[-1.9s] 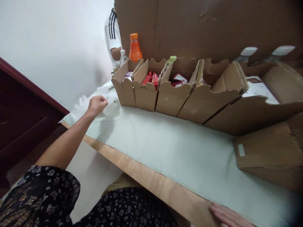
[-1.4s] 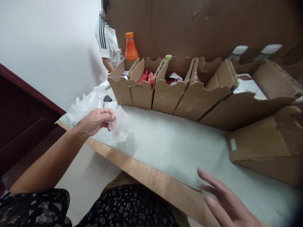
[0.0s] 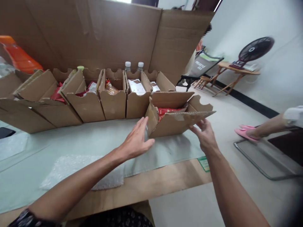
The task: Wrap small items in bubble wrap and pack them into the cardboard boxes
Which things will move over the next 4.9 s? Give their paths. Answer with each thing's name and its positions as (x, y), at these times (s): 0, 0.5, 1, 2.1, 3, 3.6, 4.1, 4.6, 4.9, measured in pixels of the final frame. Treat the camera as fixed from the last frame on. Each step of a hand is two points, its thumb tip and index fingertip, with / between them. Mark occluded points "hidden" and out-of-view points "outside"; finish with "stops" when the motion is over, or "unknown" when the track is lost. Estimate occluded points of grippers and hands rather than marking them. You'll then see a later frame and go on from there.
bubble wrap sheet: (83, 172) (83, 172) (101, 169) (107, 166) (115, 166) (113, 168) (124, 166) (154, 105) (155, 106)
cardboard box with red packets: (175, 116) (152, 117) stops
left hand: (152, 142)/(149, 118) (135, 137)/(132, 118) (86, 159)/(88, 149) (84, 168)/(81, 151) (88, 173)/(88, 158) (82, 173)/(78, 161) (90, 170)/(97, 171) (135, 105)/(133, 109) (133, 108)/(134, 109)
right hand: (188, 125)/(194, 117) (164, 129)/(166, 122) (148, 154)/(146, 150) (133, 156)/(131, 146) (140, 162)/(140, 150) (140, 162)/(144, 144) (153, 166)/(144, 164) (168, 104)/(165, 106) (168, 107)/(169, 108)

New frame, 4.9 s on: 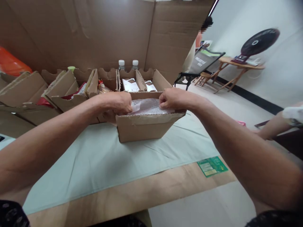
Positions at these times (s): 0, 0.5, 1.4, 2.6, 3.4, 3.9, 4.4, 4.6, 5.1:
bubble wrap sheet: (148, 107) (144, 108) (141, 99) (108, 168) (91, 155) (91, 155) (93, 155) (92, 165) (85, 170)
left hand: (126, 110)/(125, 111) (121, 109)/(119, 112) (117, 94)/(121, 100) (56, 178)/(68, 167) (82, 192)/(91, 174) (83, 182)/(84, 166) (85, 169)/(88, 160) (84, 175)/(89, 167) (76, 178)/(75, 160)
right hand: (164, 107)/(164, 109) (166, 103)/(164, 105) (161, 88)/(160, 92) (141, 167)/(135, 167) (94, 210)/(105, 169) (98, 173)/(93, 174) (100, 168)/(96, 168) (99, 169)/(95, 165) (94, 170)/(90, 171)

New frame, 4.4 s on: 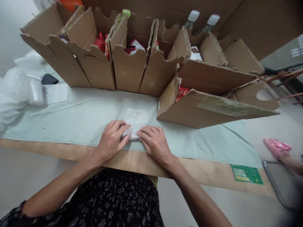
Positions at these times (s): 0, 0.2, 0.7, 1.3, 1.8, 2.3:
bubble wrap sheet: (135, 124) (134, 131) (130, 134) (197, 144) (259, 101) hidden
left hand: (128, 133)/(131, 127) (127, 137)/(131, 133) (126, 138)/(119, 122) (185, 128)/(196, 92) (181, 118)/(192, 121) (184, 116)/(194, 118)
right hand: (141, 137)/(136, 136) (141, 138)/(136, 133) (138, 138)/(134, 137) (209, 149)/(202, 147) (289, 98)/(267, 99) unknown

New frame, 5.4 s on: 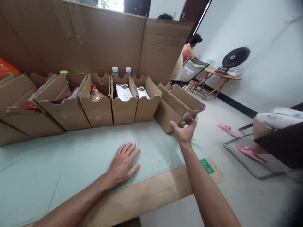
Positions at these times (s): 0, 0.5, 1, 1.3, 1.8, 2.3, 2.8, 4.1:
cardboard box with red packets: (178, 108) (166, 99) (161, 97) stops
cardboard box with white carton: (146, 100) (146, 100) (146, 100) (163, 138) (167, 158) (116, 117) (118, 114) (86, 130)
bubble wrap strip: outside outside outside outside outside outside outside (84, 169)
left hand: (136, 163)/(139, 150) (136, 164)/(139, 152) (131, 153)/(130, 139) (122, 145)/(115, 129) (130, 164)/(132, 152) (86, 143)/(83, 129) (66, 162)/(70, 149) unknown
right hand: (170, 121)/(196, 112) (158, 117)/(174, 108) (149, 109)/(148, 108) (186, 175)/(182, 168) (175, 184)/(183, 164) (124, 136)/(127, 130) (124, 140)/(130, 141) (59, 226)/(79, 181)

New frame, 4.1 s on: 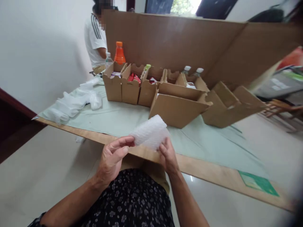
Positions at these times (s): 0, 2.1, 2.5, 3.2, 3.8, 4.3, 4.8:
bubble wrap strip: (150, 133) hidden (194, 174) (130, 140) (129, 140) (134, 137) (136, 129)
left hand: (128, 147)/(131, 140) (149, 211)/(150, 176) (144, 188)/(148, 190) (126, 138)/(119, 133) (128, 140)/(129, 141) (123, 137)/(130, 140) (130, 142)/(134, 136)

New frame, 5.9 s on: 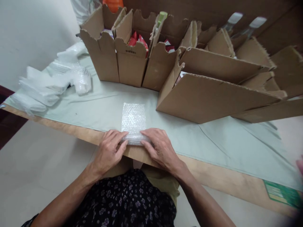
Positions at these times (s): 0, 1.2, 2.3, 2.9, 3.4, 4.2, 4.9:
cardboard box with white carton: (215, 90) (215, 90) (215, 90) (215, 90) (177, 113) (266, 134) (281, 130)
bubble wrap strip: (134, 125) (139, 142) (250, 91) (249, 91) (231, 122) outside (287, 93)
left hand: (126, 139)/(130, 133) (139, 147)/(141, 138) (194, 91)/(197, 89) (179, 104)/(171, 77) (150, 139)/(147, 115) (223, 194)/(234, 152) (235, 193)/(270, 168)
right hand: (142, 141)/(138, 135) (147, 154)/(149, 134) (246, 85)/(259, 88) (251, 114)/(260, 99) (220, 145)/(230, 126) outside/(302, 124) unknown

